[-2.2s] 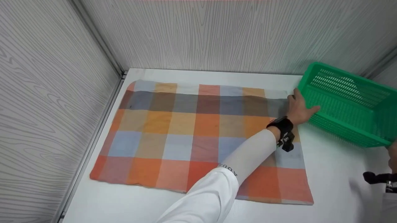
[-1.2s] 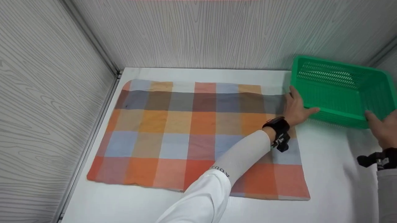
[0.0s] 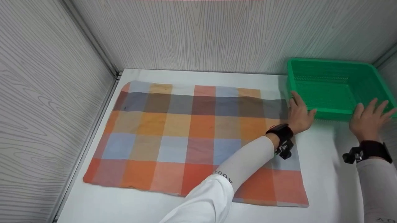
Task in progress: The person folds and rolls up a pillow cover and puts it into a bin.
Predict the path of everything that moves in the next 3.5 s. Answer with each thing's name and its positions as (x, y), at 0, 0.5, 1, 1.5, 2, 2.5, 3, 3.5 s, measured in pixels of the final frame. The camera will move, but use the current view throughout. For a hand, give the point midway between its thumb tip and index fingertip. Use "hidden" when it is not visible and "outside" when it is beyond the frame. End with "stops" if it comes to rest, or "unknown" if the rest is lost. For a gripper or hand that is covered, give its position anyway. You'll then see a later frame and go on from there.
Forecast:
left hand: (301, 96) (298, 93) (281, 96) (242, 125) (207, 151) (198, 182) (201, 198) (201, 190)
right hand: (368, 99) (367, 94) (336, 95) (283, 113) (256, 138) (228, 165) (216, 191) (211, 193)

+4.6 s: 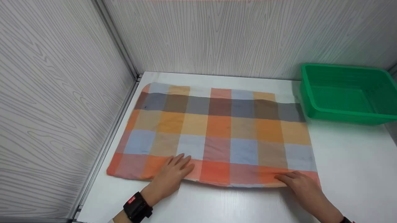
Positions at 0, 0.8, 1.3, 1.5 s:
left hand: (186, 166) (147, 161) (130, 158) (125, 158)
right hand: (278, 177) (308, 179) (313, 183) (316, 182)

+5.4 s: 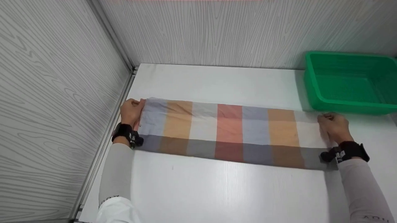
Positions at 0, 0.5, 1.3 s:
left hand: (140, 99) (139, 97) (171, 122)
right hand: (318, 114) (317, 109) (282, 127)

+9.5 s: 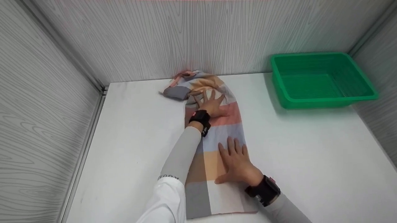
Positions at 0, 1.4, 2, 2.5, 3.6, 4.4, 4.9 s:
left hand: (224, 101) (216, 203) (214, 204) (211, 196) (194, 187) (191, 185) (204, 200)
right hand: (215, 158) (222, 199) (223, 208) (224, 197) (239, 186) (242, 184) (236, 197)

